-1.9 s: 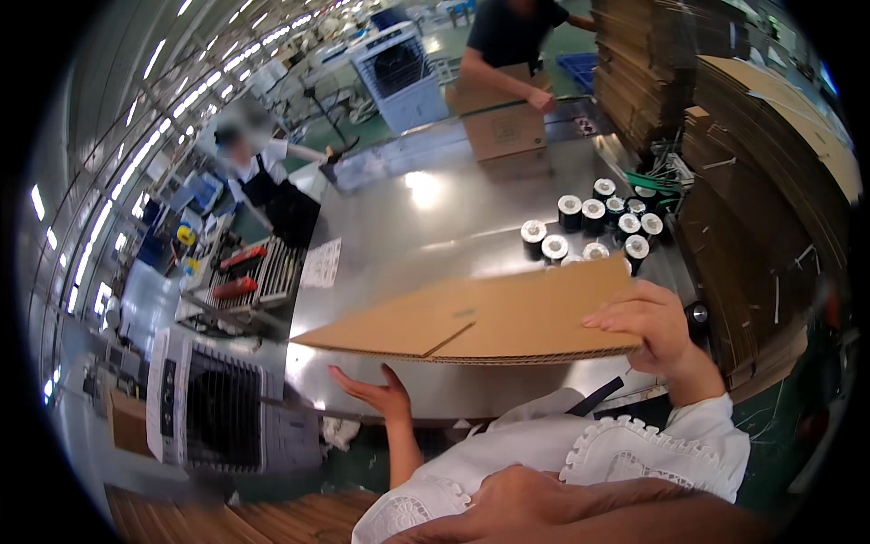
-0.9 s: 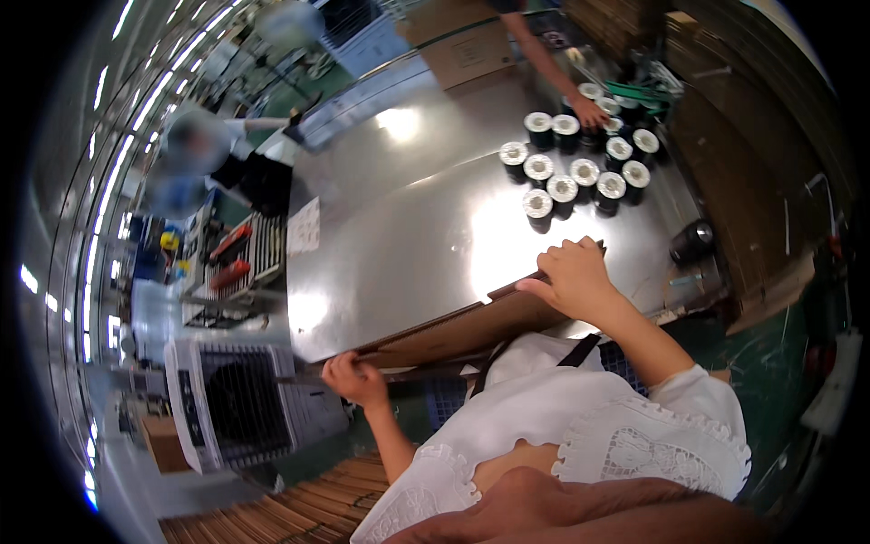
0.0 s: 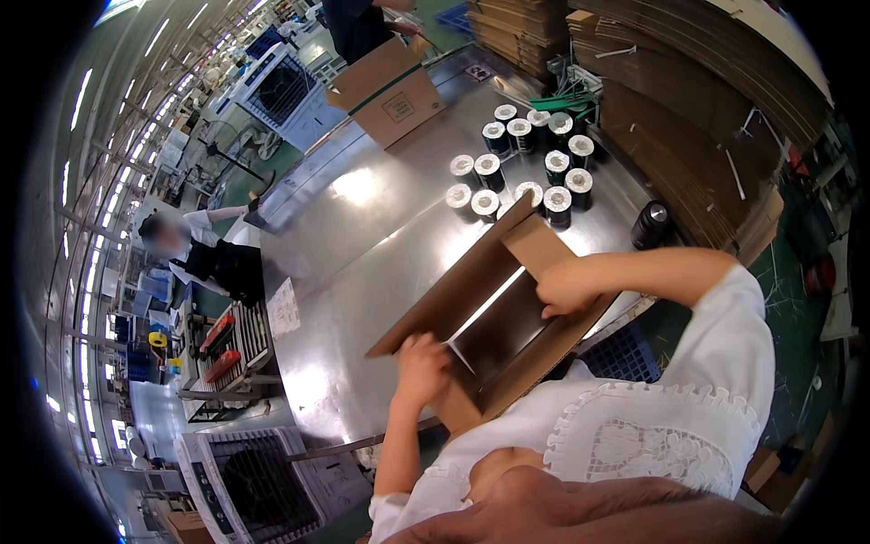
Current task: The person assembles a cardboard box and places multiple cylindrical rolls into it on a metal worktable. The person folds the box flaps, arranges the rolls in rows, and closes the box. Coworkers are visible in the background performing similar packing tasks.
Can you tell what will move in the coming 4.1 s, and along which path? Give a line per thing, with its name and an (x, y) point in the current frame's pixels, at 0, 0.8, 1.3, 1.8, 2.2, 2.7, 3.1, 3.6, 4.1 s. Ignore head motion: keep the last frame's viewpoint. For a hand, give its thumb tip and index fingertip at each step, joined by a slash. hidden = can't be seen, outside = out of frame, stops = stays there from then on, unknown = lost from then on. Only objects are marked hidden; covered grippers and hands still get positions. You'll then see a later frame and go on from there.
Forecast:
brown cardboard box: (492, 320) (476, 294) (488, 294) (497, 292) (493, 297) (493, 304) stops
left hand: (441, 369)/(442, 369) (456, 335)/(456, 341) (374, 268)/(362, 261) (441, 313)/(424, 291) (439, 310)/(425, 290) (433, 295)/(433, 294) stops
right hand: (550, 315)/(570, 304) (512, 221)/(502, 229) (545, 258)/(544, 222) (539, 239)/(544, 208) (466, 250)/(480, 241) (448, 272)/(464, 268) stops

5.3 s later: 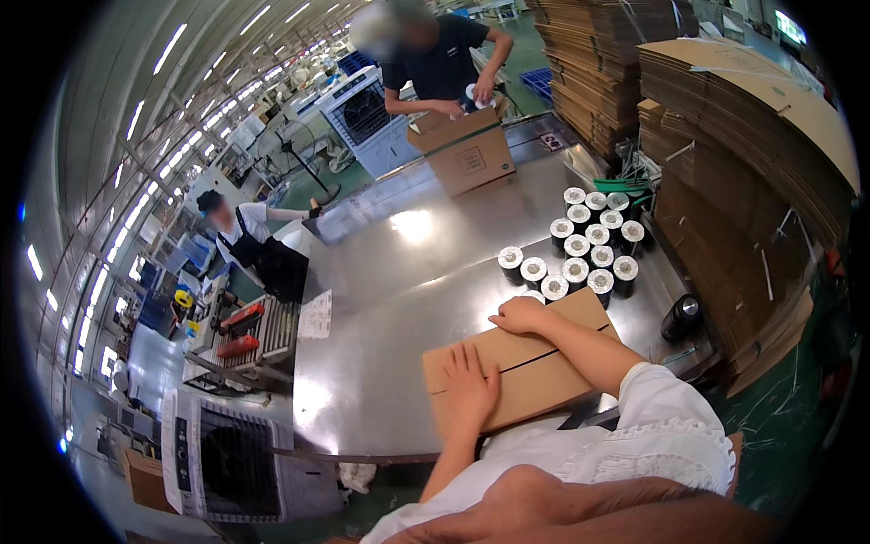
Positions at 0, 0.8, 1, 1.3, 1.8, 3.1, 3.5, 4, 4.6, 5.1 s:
brown cardboard box: (521, 364) (445, 393) (451, 387) (561, 362) (586, 351) (573, 362) (564, 340) stops
pair of blue rolls with white ends: hidden (540, 297) (540, 297) (540, 297) (540, 297) (540, 297) (538, 299) (509, 330) (521, 357) (521, 357)
pair of blue rolls with white ends: hidden hidden hidden hidden (597, 274) (597, 274) (597, 279) (635, 206) (538, 371) (552, 345)
left hand: (488, 363)/(470, 343) (353, 398)/(362, 380) (366, 392)/(384, 378) (482, 407)/(474, 398) (494, 373)/(490, 374) (548, 330)/(534, 328) (549, 302)/(532, 307) (484, 323)/(488, 324) (537, 351)/(534, 353) (526, 276)/(516, 262)
right hand: (492, 320)/(507, 322) (540, 371)/(534, 377) (532, 375)/(532, 359) (506, 378)/(516, 359) (651, 312)/(668, 287) (650, 339)/(652, 343) (599, 301)/(596, 279) (655, 252)/(647, 224) (538, 381)/(534, 381) (627, 280)/(610, 264)

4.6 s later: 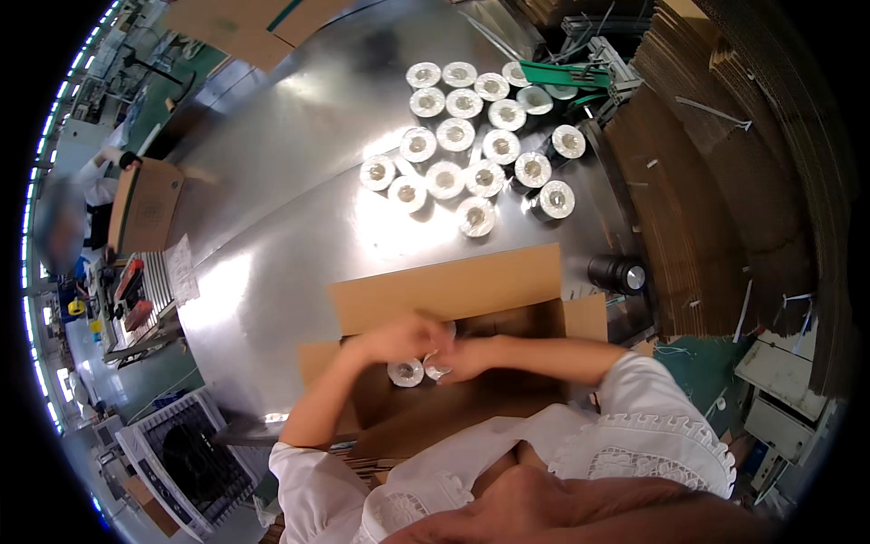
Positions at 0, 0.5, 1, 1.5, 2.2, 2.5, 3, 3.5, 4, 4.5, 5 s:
pair of blue rolls with white ends: (439, 356) (453, 337) (453, 337) (453, 337) (453, 337) (453, 337) (453, 337) hidden hidden hidden hidden
pair of blue rolls with white ends: (391, 184) (385, 190) (371, 185) (415, 245) (481, 334) (481, 334) (481, 334) (481, 334) (481, 334) (481, 334) hidden
pair of blue rolls with white ends: (544, 185) (538, 191) (556, 201) (515, 355) (519, 326) (519, 326) (519, 326) (519, 326) (519, 326) (519, 326) hidden
pair of blue rolls with white ends: hidden (488, 219) (488, 219) (488, 219) (488, 219) (481, 239) (419, 178) (387, 369) (391, 363) stops
pair of blue rolls with white ends: hidden hidden (517, 137) (517, 137) (517, 137) (515, 166) (639, 177) (427, 365) (426, 349) stops
pair of blue rolls with white ends: hidden hidden hidden hidden hidden hidden hidden (420, 179) (418, 181) (405, 188) (453, 340)
pair of blue rolls with white ends: hidden hidden hidden hidden hidden hidden (490, 166) (490, 166) (489, 174) (519, 169) (517, 370)
left hand: (434, 342)/(430, 336) (409, 191)/(393, 171) (378, 197)/(361, 190) (519, 339)/(521, 322) (470, 245)/(485, 232) (474, 261)/(489, 253) (400, 210)/(388, 194) (393, 380)/(395, 370) (423, 209)/(425, 176) (382, 204)/(378, 191) (479, 352)/(483, 329)
right hand: (441, 368)/(436, 361) (551, 201)/(529, 176) (565, 219)/(567, 190) (571, 381)/(547, 349) (544, 194)/(543, 164) (513, 187)/(516, 156) (642, 217)/(652, 174) (438, 380)/(428, 345) (483, 193)/(507, 168) (535, 183)/(541, 155) (538, 383)/(517, 348)

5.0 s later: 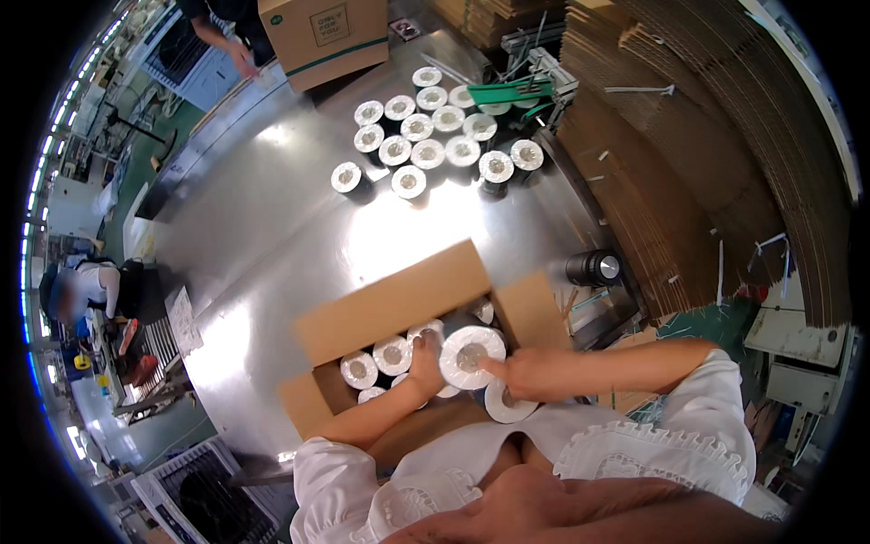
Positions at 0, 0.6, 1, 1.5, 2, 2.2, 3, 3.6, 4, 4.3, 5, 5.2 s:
brown cardboard box: (421, 354) (421, 354) (421, 354) (421, 354) (421, 354) (421, 354) (421, 354) (421, 354) (421, 354) (421, 354) (406, 371) (398, 373)
pair of blue rolls with white ends: (489, 374) (479, 336) (479, 336) (479, 336) (479, 336) (479, 336) (479, 336) hidden hidden hidden hidden hidden
pair of blue rolls with white ends: (401, 166) (401, 166) (413, 185) (373, 375) (345, 402) stops
pair of blue rolls with white ends: (511, 160) (512, 165) (511, 175) (485, 294) (386, 388) stops
pair of blue rolls with white ends: hidden hidden hidden hidden (458, 166) (458, 166) (407, 205) (428, 368) (444, 374) (443, 356) (428, 360) (428, 360)
pair of blue rolls with white ends: hidden hidden hidden hidden (492, 131) (489, 147) (546, 225) (472, 355) (480, 342) (479, 335) stops
left hand: (460, 365)/(461, 343) (402, 196)/(415, 190) (411, 198)/(419, 189) (326, 388)/(331, 367) (362, 370)/(362, 356) (423, 231)/(433, 203) (371, 220)/(374, 209) (441, 384)/(439, 373) (451, 391)/(456, 372) (451, 376)/(455, 354) (336, 389)/(294, 375) (344, 423)/(322, 414)
right hand: (511, 383)/(486, 352) (505, 187)/(534, 161) (500, 186)/(520, 167) (526, 326)/(502, 286) (425, 306)/(419, 297) (496, 175)/(494, 152) (543, 243)/(549, 215) (479, 371)/(472, 335) (486, 358)/(476, 317) (483, 351)/(471, 312) (536, 300)/(555, 279) (471, 314)/(485, 305)

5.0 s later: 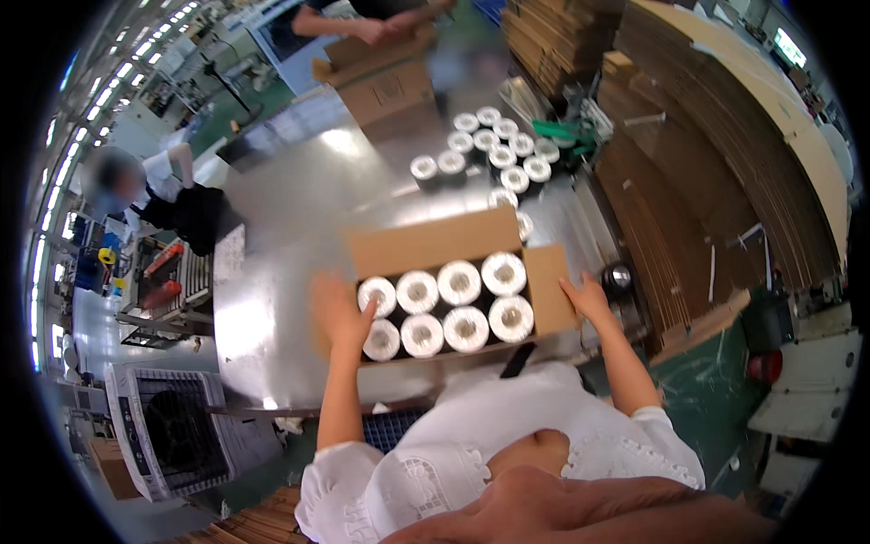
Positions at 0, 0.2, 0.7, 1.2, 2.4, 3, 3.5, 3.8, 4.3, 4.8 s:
brown cardboard box: (443, 299) (436, 300) (439, 287) (349, 314) (198, 265) stops
brown cardboard box: (768, 102) (768, 102) (768, 102) (768, 102) (831, 161) (720, 166) (431, 332) (484, 434) (533, 369) (542, 269)
left hand: (375, 308)/(347, 279) (368, 344)/(350, 334) (440, 241)/(428, 220) (451, 326)/(423, 297) (743, 121)/(761, 95) (555, 225)/(568, 191) (366, 386)/(363, 376) (488, 400)/(487, 395) (440, 397)/(447, 381) (476, 311)/(484, 293)
right hand: (559, 282)/(577, 270) (506, 273)/(518, 275) (509, 302)/(519, 283) (453, 310)/(447, 321) (601, 381)/(601, 375) (617, 346)/(614, 336) (604, 350)/(623, 317) (579, 375)/(583, 365) (599, 351)/(606, 347) (605, 270)/(606, 265)

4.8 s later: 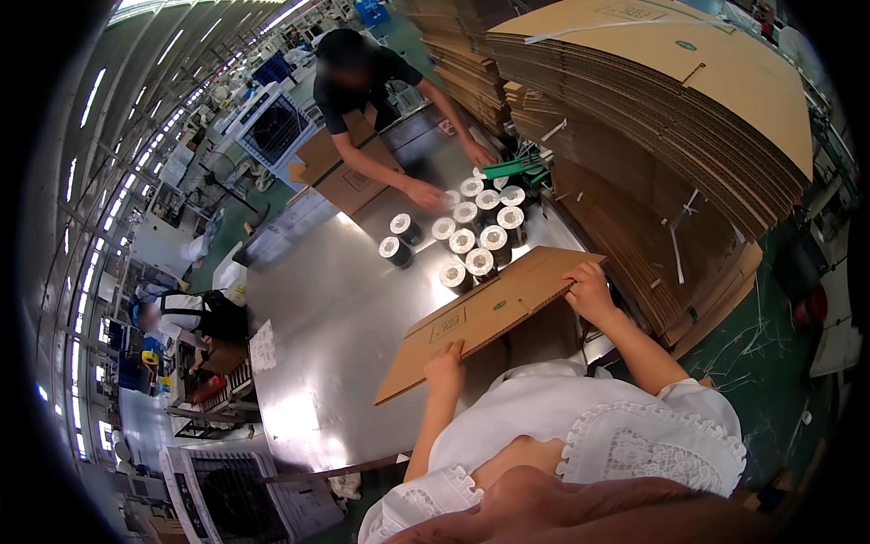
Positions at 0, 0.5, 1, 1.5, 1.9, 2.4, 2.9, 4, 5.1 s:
brown cardboard box: (489, 310) (458, 272) (478, 279) (449, 235) (423, 241) (448, 365) (455, 369) (466, 395) (463, 344)
cluster of blue rolls with white ends: (462, 238) (451, 227) (446, 225) (424, 204) (390, 193) stops
left hand: (458, 358)/(461, 341) (417, 311)/(423, 296) (453, 336)/(458, 315) (426, 275)/(429, 260) (398, 278)/(402, 264) (389, 384)/(385, 383) (361, 364)/(357, 369) (388, 429)/(380, 426) (482, 378)/(466, 386)
right hand: (569, 291)/(569, 286) (520, 255)/(522, 253) (553, 286)/(556, 284) (507, 225)/(506, 220) (473, 232)/(482, 228) (514, 308)/(508, 295) (540, 373)/(528, 370) (554, 308)/(575, 292) (486, 322)/(491, 327)

